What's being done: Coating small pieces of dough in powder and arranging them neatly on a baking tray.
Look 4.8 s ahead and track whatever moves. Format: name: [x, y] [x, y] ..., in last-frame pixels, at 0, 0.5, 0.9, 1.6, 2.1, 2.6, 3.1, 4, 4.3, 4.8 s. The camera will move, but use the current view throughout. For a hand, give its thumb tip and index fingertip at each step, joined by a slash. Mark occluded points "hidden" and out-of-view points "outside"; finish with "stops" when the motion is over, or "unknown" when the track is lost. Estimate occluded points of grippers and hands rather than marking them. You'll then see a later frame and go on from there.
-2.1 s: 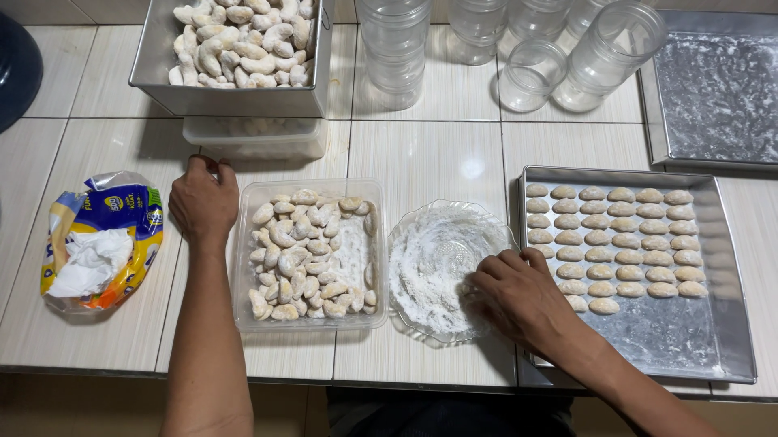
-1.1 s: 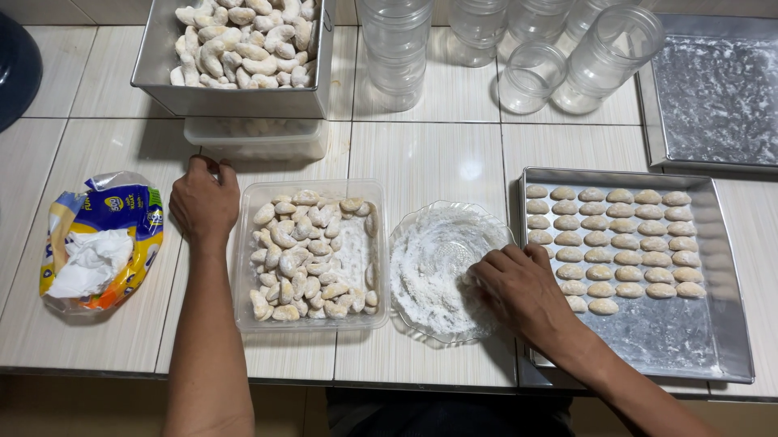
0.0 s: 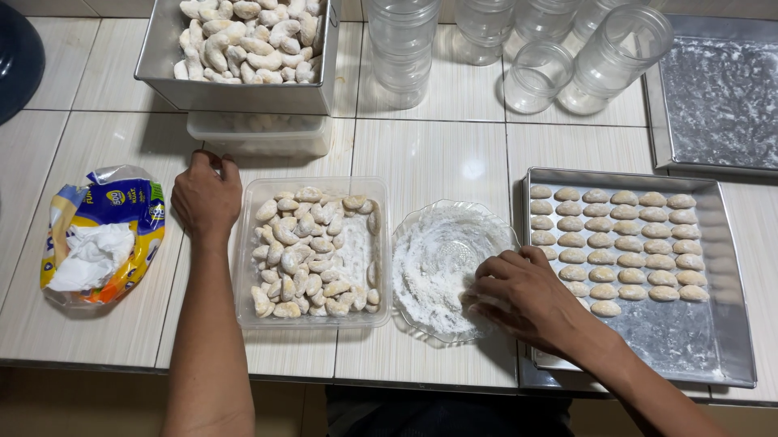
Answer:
small oval dough piece: [468, 299] [464, 287] [471, 283] [469, 272] [468, 267] [469, 271] [537, 276] [626, 310] stops
left hand: [222, 160]/[218, 168] [222, 160]/[218, 169] [223, 160]/[218, 169] [222, 160]/[217, 169] [223, 161]/[217, 170] [219, 163]/[213, 171] [210, 163]/[207, 168] [208, 165]/[208, 175] [207, 165]/[207, 175] [216, 164]/[212, 173]
right hand: [474, 310]/[479, 303] [474, 293]/[476, 290] [476, 292]/[477, 289] [484, 278]/[480, 276] [477, 275]/[472, 264] [472, 276]/[468, 265] [541, 288]/[540, 265] [629, 320]/[635, 301] [632, 321]/[643, 303] [557, 286]/[558, 277]

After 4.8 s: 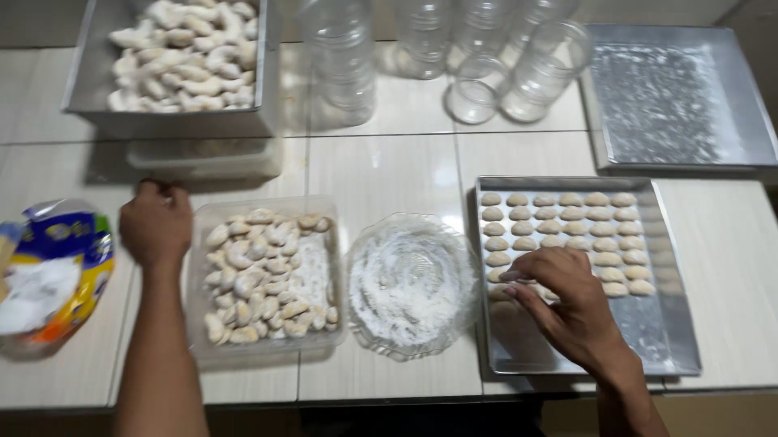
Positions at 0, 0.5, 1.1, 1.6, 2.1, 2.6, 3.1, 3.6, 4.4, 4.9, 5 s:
small oval dough piece: hidden hidden hidden hidden hidden hidden hidden [440, 272] [421, 309] [428, 303] [425, 302]
right hand: [508, 289]/[508, 280] [373, 294]/[376, 286] [307, 314]/[308, 305] [302, 310]/[306, 311] [308, 303]/[307, 303] [307, 304]/[304, 300] [426, 266]/[429, 266] [450, 279]/[449, 281] [430, 312]/[434, 310] [443, 305]/[440, 308] [436, 312]/[436, 308]

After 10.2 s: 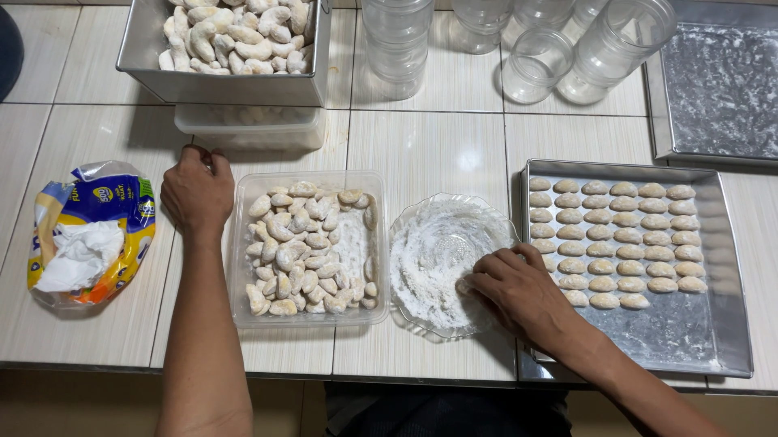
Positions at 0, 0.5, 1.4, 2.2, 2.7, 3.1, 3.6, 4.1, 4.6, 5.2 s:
small oval dough piece: [463, 285] [470, 287] [463, 262] [481, 265] [681, 300] [672, 302] [666, 303] stops
left hand: [212, 155]/[209, 167] [211, 156]/[209, 165] [213, 156]/[209, 166] [206, 159]/[200, 159] [198, 157]/[197, 172] [200, 159]/[198, 176] [199, 164]/[197, 182] [205, 162]/[202, 169] [211, 156]/[209, 164] [211, 153]/[211, 166]
right hand: [475, 291]/[476, 289] [475, 289]/[479, 286] [469, 267]/[462, 258] [489, 275]/[478, 262] [683, 314]/[689, 296] [669, 313]/[682, 300] [666, 318]/[674, 301] [609, 308]/[617, 295] [461, 279]/[447, 274] [369, 261]/[369, 268]

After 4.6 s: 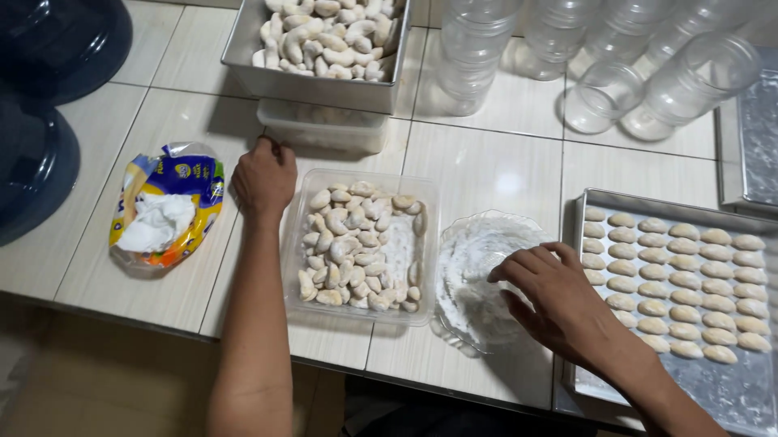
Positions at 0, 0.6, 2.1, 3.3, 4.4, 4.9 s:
small oval dough piece: [413, 273] hidden [529, 289] [497, 307] [497, 305] [504, 305]
right hand: [508, 294]/[494, 287] [415, 264]/[413, 271] [543, 304]/[538, 304] [512, 314]/[503, 306] [515, 313]/[502, 302] [517, 311]/[527, 314]

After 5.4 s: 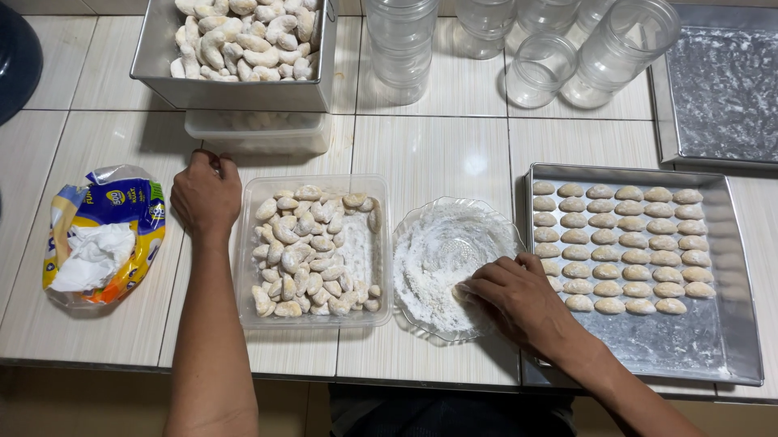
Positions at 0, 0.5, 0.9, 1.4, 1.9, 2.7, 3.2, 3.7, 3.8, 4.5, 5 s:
right hand: [485, 294]/[468, 291] [478, 295]/[465, 292] [480, 296]/[470, 291] [487, 294]/[484, 290] [464, 289]/[461, 287] [476, 295]/[476, 289] [465, 305]/[468, 297] [467, 298]/[468, 290] [466, 296]/[465, 287] [470, 284]/[467, 271] [469, 285]/[465, 269]

